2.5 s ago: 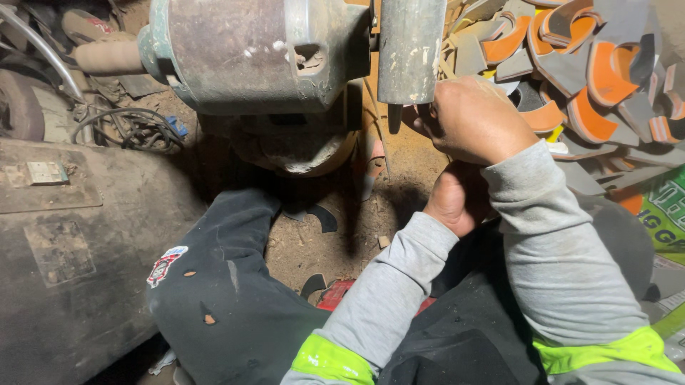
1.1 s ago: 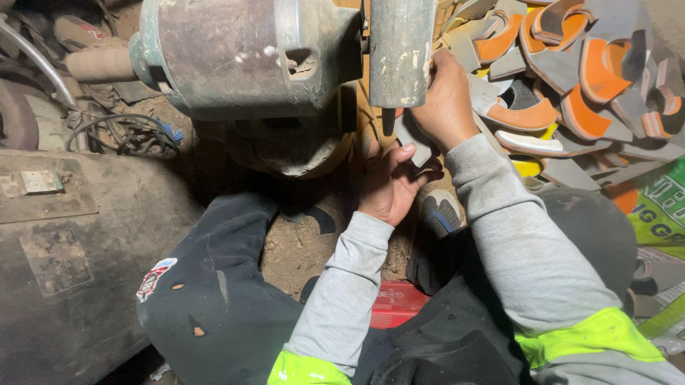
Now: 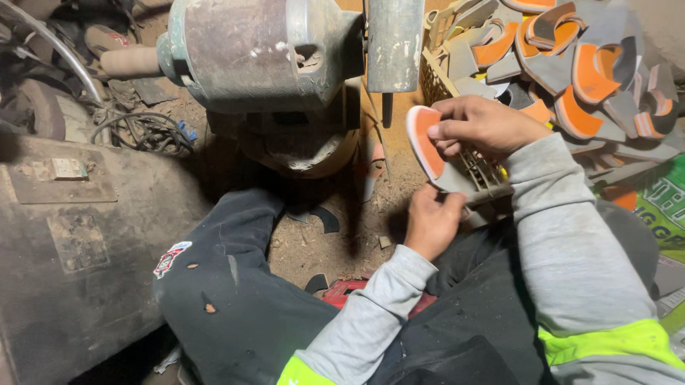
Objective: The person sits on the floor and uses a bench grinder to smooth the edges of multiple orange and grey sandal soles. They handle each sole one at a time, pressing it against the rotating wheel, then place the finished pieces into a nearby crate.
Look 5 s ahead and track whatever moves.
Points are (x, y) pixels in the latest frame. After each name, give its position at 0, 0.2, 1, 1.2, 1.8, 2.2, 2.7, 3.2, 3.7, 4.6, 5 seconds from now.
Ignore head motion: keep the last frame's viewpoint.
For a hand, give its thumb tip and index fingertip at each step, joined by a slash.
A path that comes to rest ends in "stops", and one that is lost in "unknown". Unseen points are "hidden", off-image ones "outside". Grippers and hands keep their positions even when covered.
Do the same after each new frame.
orange and grey curved sole piece: (433, 158) (422, 141) (408, 120) (408, 120) (420, 144) (417, 142) (417, 145) (402, 127) (400, 127) (388, 142) (383, 152)
left hand: (460, 194)/(463, 189) (427, 181)/(428, 173) (417, 127)/(424, 132) (416, 129)/(423, 134) (426, 179)/(421, 167) (431, 170)/(431, 176) (413, 179)/(398, 153) (393, 159)/(389, 151) (391, 155)/(386, 147) (358, 172)/(367, 173) (354, 179)/(356, 175)
right hand: (426, 134)/(422, 138) (435, 122)/(427, 127) (407, 72)/(420, 68) (402, 71)/(418, 62) (431, 130)/(423, 129) (434, 128)/(433, 125) (421, 135)/(439, 109) (414, 120)/(423, 83) (411, 110)/(423, 68) (397, 130)/(409, 105) (398, 146)/(408, 127)

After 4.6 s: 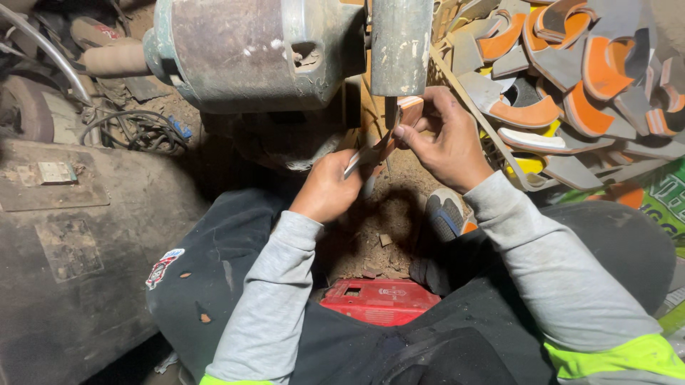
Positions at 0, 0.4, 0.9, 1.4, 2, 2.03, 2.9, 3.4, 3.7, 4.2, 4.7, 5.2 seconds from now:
orange and grey curved sole piece: (390, 140) (384, 150) (402, 129) (399, 130) (385, 142) (385, 142) (403, 128) (389, 142) (383, 152) (383, 145) (395, 136) (368, 160)
left hand: (358, 171)/(367, 172) (354, 178)/(356, 174) (396, 159)/(393, 148) (388, 160)/(380, 147) (357, 171)/(366, 171) (357, 171)/(363, 174) (388, 159)/(383, 147) (355, 167)/(360, 169) (361, 172)/(357, 175) (353, 166)/(359, 149) (367, 150)/(377, 148) (342, 161)/(343, 162)
right hand: (399, 129)/(411, 102) (400, 145)/(410, 124) (413, 105)/(429, 64) (409, 107)/(425, 67) (398, 126)/(418, 101) (398, 130)/(417, 106) (427, 99)/(434, 71) (410, 120)/(420, 101) (407, 132)/(414, 114) (421, 137)/(421, 120) (421, 100)/(430, 80) (402, 145)/(407, 136)

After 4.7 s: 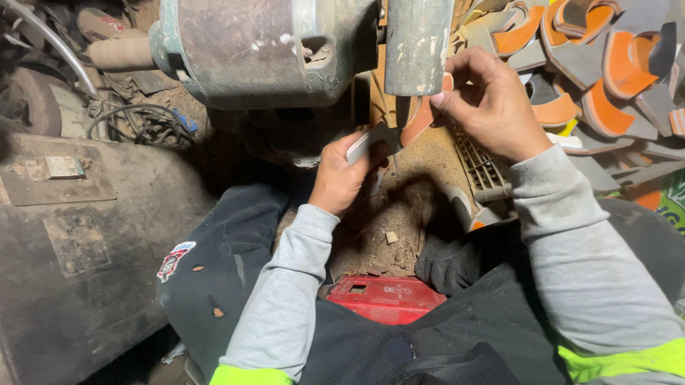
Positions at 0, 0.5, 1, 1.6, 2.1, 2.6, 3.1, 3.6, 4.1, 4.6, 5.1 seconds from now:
orange and grey curved sole piece: (405, 134) (376, 157) (406, 133) (383, 150) (401, 140) (386, 150) (378, 157) (397, 138) (375, 162) (409, 143) (408, 134)
left hand: (375, 147)/(385, 145) (349, 159)/(351, 159) (370, 150)/(381, 144) (353, 161)/(360, 152) (368, 154)/(377, 148) (354, 156)/(361, 148) (357, 165)/(358, 156) (366, 149)/(373, 140) (348, 163)/(353, 153) (379, 158)/(387, 149) (377, 145)/(392, 138)
right hand: (433, 97)/(442, 76) (412, 142)/(417, 133) (445, 104)/(450, 91) (418, 121)/(421, 113) (440, 106)/(442, 106) (421, 117)/(425, 117) (420, 151)/(420, 142) (432, 99)/(435, 94) (415, 158)/(420, 149) (438, 101)/(446, 115) (439, 85)/(442, 89)

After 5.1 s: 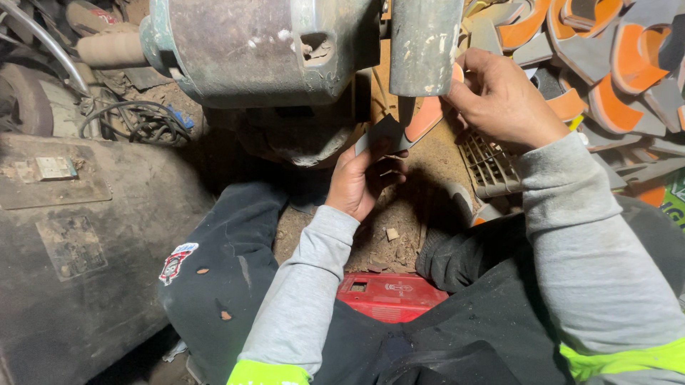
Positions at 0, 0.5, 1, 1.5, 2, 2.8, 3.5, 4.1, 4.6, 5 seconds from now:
orange and grey curved sole piece: (410, 130) (395, 140) (377, 150) (411, 128) (397, 135) (383, 143) (411, 129) (396, 133) (377, 156) (408, 135)
left hand: (378, 142)/(392, 135) (361, 151)/(369, 135) (346, 154)/(350, 141) (375, 144)/(391, 139) (362, 147)/(374, 144) (356, 152)/(357, 135) (377, 143)/(394, 135) (365, 147)/(377, 147) (347, 158)/(352, 157) (376, 152)/(385, 141)
right hand: (442, 81)/(445, 84) (425, 104)/(422, 102) (419, 157)/(416, 152) (450, 85)/(456, 91) (432, 100)/(433, 95) (425, 145)/(429, 140) (446, 84)/(456, 84) (431, 98)/(435, 95) (418, 145)/(427, 140) (448, 106)/(454, 101)

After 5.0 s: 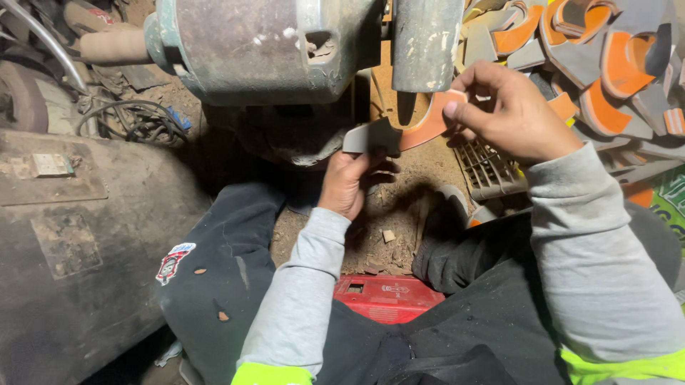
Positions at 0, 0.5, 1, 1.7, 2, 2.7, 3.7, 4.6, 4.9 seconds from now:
orange and grey curved sole piece: (406, 136) (409, 127) (394, 135) (381, 146) (398, 141) (379, 155) (401, 133) (399, 141) (408, 132)
left hand: (375, 152)/(383, 143) (383, 148)/(395, 138) (366, 149)/(377, 147) (363, 159)/(362, 140) (369, 148)/(378, 138) (352, 151)/(362, 145) (370, 140)/(389, 134) (373, 158)/(378, 139) (387, 145)/(393, 131)
right hand: (445, 108)/(451, 103) (444, 79)/(449, 74) (424, 99)/(424, 82) (426, 142)/(429, 135) (437, 105)/(440, 110) (417, 140)/(427, 140) (438, 94)/(443, 87) (444, 131)/(450, 116) (445, 93)/(455, 81)

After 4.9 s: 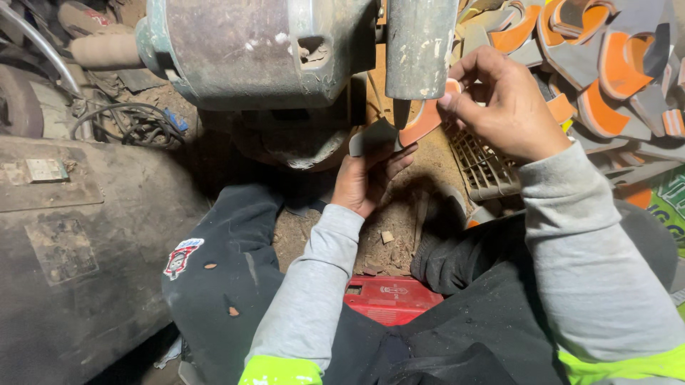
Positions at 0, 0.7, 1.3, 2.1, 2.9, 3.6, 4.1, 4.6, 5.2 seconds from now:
orange and grey curved sole piece: (405, 134) (373, 154) (399, 153) (407, 132) (404, 136) (381, 158) (407, 136) (397, 137) (378, 153)
left hand: (384, 147)/(390, 132) (349, 154)/(354, 144) (364, 157)/(368, 138) (369, 142)/(384, 130) (372, 143)/(389, 132) (353, 156)/(357, 139) (377, 141)/(390, 131) (363, 142)/(378, 127) (346, 147)/(356, 137)
right hand: (441, 96)/(452, 83) (413, 151)/(423, 139) (443, 139)/(448, 125) (437, 85)/(440, 97) (433, 90)/(436, 85) (422, 154)/(423, 151) (444, 87)/(454, 89) (429, 101)/(432, 92) (413, 143)/(426, 142)

